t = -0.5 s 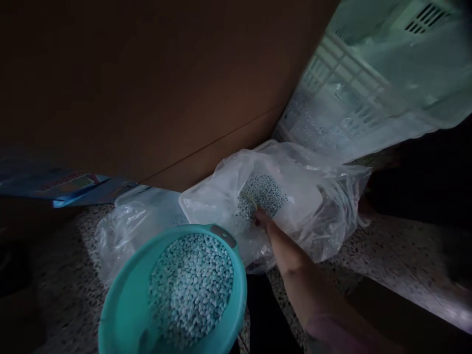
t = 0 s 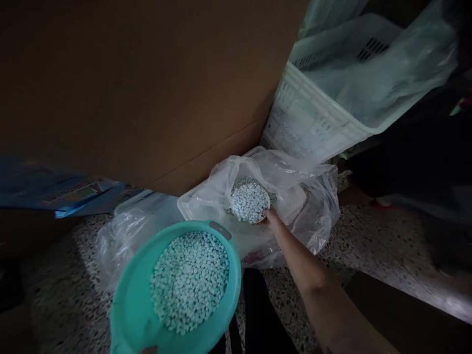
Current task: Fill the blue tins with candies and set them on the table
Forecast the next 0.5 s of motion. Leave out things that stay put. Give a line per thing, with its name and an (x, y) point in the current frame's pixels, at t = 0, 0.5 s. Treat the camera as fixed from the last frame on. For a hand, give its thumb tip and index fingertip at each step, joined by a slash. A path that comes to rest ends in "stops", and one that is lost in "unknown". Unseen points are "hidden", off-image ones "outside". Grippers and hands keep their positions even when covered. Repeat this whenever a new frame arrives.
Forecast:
small yellow scoop bowl: (250, 202) (223, 249)
right hand: (261, 214)/(260, 204) (245, 266)/(251, 238)

